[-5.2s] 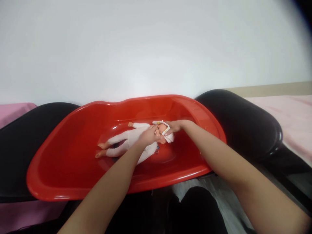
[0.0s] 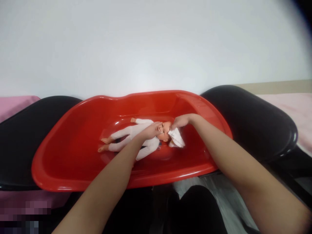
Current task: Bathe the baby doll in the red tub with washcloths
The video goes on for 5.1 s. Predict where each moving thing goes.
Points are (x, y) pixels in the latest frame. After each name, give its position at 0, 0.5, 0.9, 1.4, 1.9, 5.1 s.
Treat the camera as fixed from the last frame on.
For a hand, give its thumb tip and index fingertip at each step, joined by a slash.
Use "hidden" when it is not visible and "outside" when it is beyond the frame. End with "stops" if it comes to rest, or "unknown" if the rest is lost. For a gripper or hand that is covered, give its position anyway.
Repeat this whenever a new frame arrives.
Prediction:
white washcloth with yellow print: (176, 137) (164, 146) (159, 141) (155, 136) (159, 139) (153, 129)
right hand: (170, 130)/(174, 132) (161, 140)/(162, 140) (159, 133)/(152, 131) (167, 138)/(157, 123) (170, 139)/(161, 124) (170, 137)/(164, 124)

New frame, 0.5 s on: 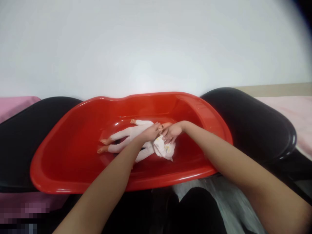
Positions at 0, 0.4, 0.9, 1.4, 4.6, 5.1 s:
white washcloth with yellow print: (164, 148) (159, 142) (155, 137) (159, 140) (153, 130) (149, 129)
right hand: (161, 142)/(162, 142) (159, 135)/(153, 133) (167, 140)/(157, 124) (170, 140)/(161, 125) stops

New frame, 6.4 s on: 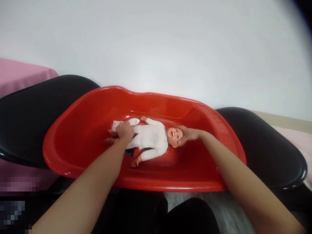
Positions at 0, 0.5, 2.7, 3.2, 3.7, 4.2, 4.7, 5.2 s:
white washcloth with yellow print: (125, 124) (160, 131) (155, 123) (141, 119) (153, 132) (136, 126) (141, 127) (151, 130)
left hand: (129, 126)/(130, 124) (162, 137)/(167, 131) (162, 127)/(165, 125) (146, 123)/(150, 119) (154, 139)/(160, 135) (137, 131)/(143, 126) (143, 131)/(148, 125) (158, 143)/(164, 138)

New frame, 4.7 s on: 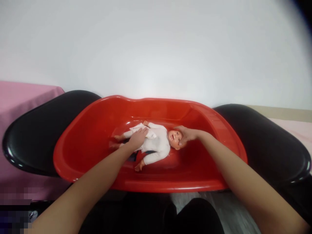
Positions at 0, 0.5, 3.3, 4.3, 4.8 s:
white washcloth with yellow print: (142, 131) (151, 134) (144, 125) (158, 159) (158, 135)
left hand: (143, 135)/(148, 130) (158, 146)/(164, 141) (144, 130)/(143, 128) (156, 171)/(153, 171) (154, 125)/(152, 131)

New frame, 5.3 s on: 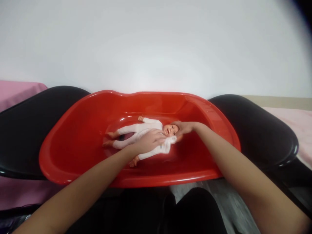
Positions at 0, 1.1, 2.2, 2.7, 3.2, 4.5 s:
white washcloth with yellow print: hidden (167, 144) (146, 157) (145, 143) (143, 131) (136, 125)

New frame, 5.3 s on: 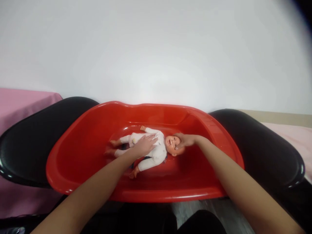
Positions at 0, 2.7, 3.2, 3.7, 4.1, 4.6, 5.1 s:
white washcloth with yellow print: (144, 140) hidden hidden outside outside outside outside
right hand: (176, 150)/(172, 136) (146, 173)/(138, 162) (137, 166)/(127, 162) outside outside outside outside

